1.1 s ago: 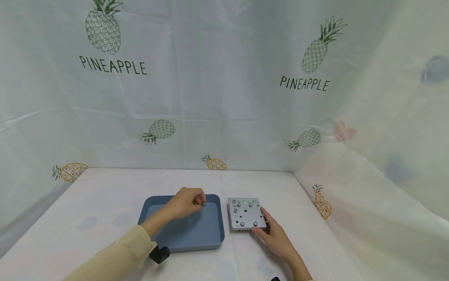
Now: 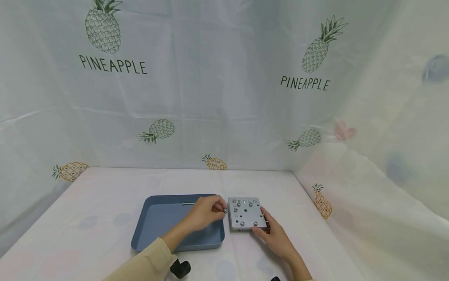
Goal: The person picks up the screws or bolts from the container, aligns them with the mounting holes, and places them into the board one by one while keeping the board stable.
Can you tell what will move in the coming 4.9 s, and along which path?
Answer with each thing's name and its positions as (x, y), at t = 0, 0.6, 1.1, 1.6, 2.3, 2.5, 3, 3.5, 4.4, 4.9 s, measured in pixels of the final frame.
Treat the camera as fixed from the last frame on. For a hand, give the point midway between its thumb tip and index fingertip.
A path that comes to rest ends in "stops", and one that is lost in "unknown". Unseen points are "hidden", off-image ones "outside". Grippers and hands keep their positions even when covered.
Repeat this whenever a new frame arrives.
silver bolt: (225, 210) (236, 211) (238, 213) (238, 216) (237, 221) stops
left hand: (226, 215) (238, 217) (240, 218) (240, 221) (216, 205) (202, 202) (184, 207) (181, 212) (181, 209) (187, 207)

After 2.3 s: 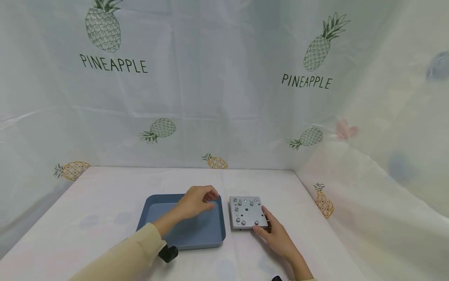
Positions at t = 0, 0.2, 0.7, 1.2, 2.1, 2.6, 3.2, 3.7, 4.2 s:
silver bolt: (189, 203) (189, 203) (189, 203) (187, 205) (186, 208) (189, 207) (196, 206) (208, 204) (223, 205)
left hand: (217, 204) (203, 201) (185, 206) (182, 211) (182, 208) (188, 207) (197, 205) (208, 204) (226, 205)

